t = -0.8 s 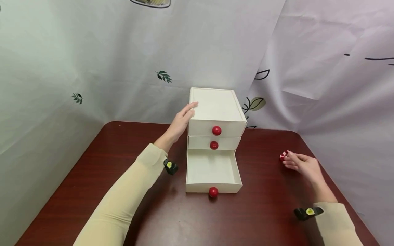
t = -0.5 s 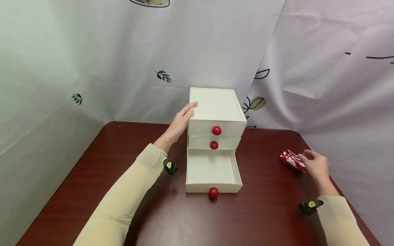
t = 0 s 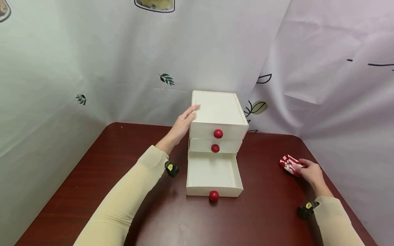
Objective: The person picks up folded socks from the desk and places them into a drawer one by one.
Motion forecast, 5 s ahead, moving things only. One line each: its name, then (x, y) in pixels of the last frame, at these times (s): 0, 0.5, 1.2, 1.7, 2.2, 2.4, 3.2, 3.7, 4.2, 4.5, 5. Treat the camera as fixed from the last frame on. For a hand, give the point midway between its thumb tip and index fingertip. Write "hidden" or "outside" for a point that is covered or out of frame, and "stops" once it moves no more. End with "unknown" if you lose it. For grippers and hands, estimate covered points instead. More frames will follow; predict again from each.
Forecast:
red and white striped folded socks: (292, 166) (283, 166) (280, 160) (261, 161) (238, 166) (229, 168) (214, 176) (215, 176) (215, 176) (215, 176) (214, 171)
right hand: (297, 164) (282, 161) (280, 152) (259, 152) (233, 158) (224, 161) (209, 171) (220, 185) (216, 211) (210, 209) (207, 196)

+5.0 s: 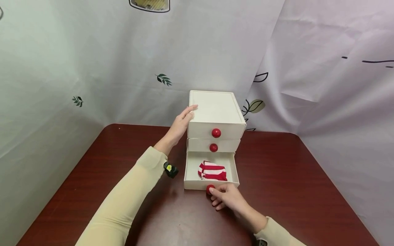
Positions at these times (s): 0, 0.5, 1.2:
red and white striped folded socks: (212, 171) (212, 159) hidden
white drawer with red knob: (211, 169) (211, 162) (210, 157)
right hand: (207, 196) (207, 179) (206, 167)

